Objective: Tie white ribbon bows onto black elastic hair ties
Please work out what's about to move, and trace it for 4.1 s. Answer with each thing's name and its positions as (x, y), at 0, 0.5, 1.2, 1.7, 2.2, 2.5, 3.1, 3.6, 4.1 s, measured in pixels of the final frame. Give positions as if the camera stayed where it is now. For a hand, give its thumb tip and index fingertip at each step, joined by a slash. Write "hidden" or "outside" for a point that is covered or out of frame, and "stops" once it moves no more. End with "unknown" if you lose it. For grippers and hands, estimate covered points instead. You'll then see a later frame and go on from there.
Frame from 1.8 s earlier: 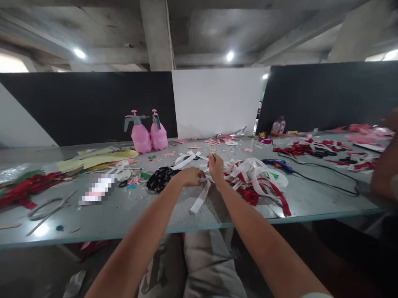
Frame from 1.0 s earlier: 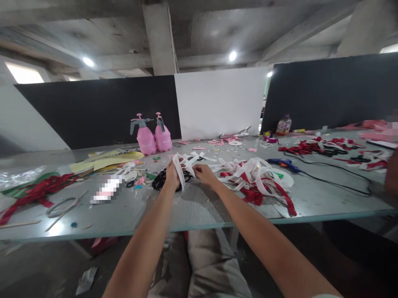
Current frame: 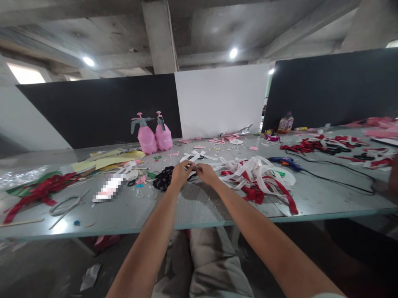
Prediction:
right hand: (195, 168)/(196, 173) (195, 172)/(195, 175) (198, 173)/(195, 174) (196, 169)/(194, 171) (196, 167)/(193, 167) (197, 163)/(196, 170) (198, 165)/(196, 170) (200, 164)/(199, 168) (196, 167)/(193, 164)

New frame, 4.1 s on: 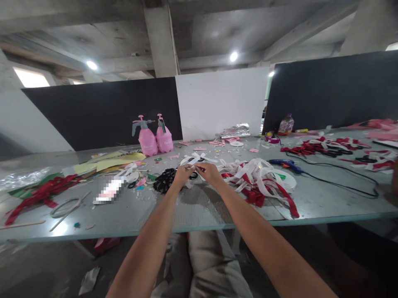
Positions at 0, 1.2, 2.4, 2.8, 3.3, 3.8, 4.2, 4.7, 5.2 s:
right hand: (197, 169)/(194, 166) (198, 173)/(199, 174) stops

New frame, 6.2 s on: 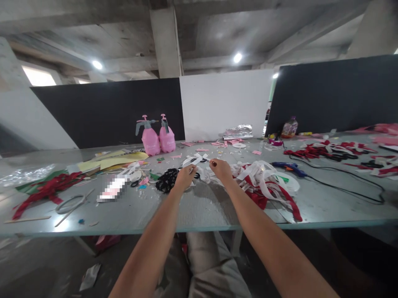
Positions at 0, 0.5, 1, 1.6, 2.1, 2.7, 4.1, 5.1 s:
white ribbon: (204, 170) (202, 169) (198, 169) (200, 161) (206, 162) (210, 164) stops
black elastic hair tie: (193, 169) (191, 168) (192, 168) (183, 167) (182, 165) (190, 168) stops
left hand: (197, 169)/(198, 170) (195, 166)/(195, 168) (196, 167)/(196, 168) (185, 161)/(183, 159) (187, 163)/(188, 161) (196, 168)/(194, 169) (196, 167)/(195, 166) (198, 168)/(194, 171)
right hand: (212, 164)/(210, 164) (208, 162)/(208, 164) (200, 165)/(200, 169) (219, 154)/(223, 161) (226, 154)/(228, 160) (230, 155)/(232, 161) stops

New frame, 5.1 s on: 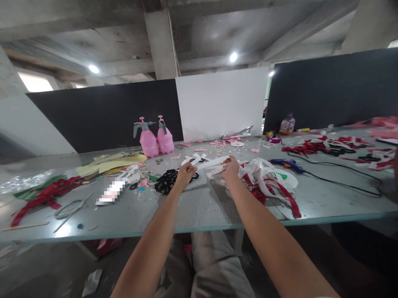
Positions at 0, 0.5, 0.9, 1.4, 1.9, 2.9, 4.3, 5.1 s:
white ribbon: (210, 164) (210, 163) (210, 164) (200, 167) (195, 170) stops

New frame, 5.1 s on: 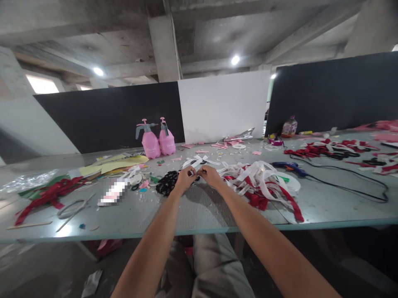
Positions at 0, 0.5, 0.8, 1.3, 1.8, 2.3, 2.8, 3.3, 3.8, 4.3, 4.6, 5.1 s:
right hand: (198, 173)/(198, 175) (199, 173)/(199, 174) (198, 173)/(198, 175) (198, 171)/(199, 173) (197, 174)/(198, 174) (196, 173)/(197, 174) (197, 172)/(198, 173) (201, 164)/(200, 175) (198, 168)/(203, 175) stops

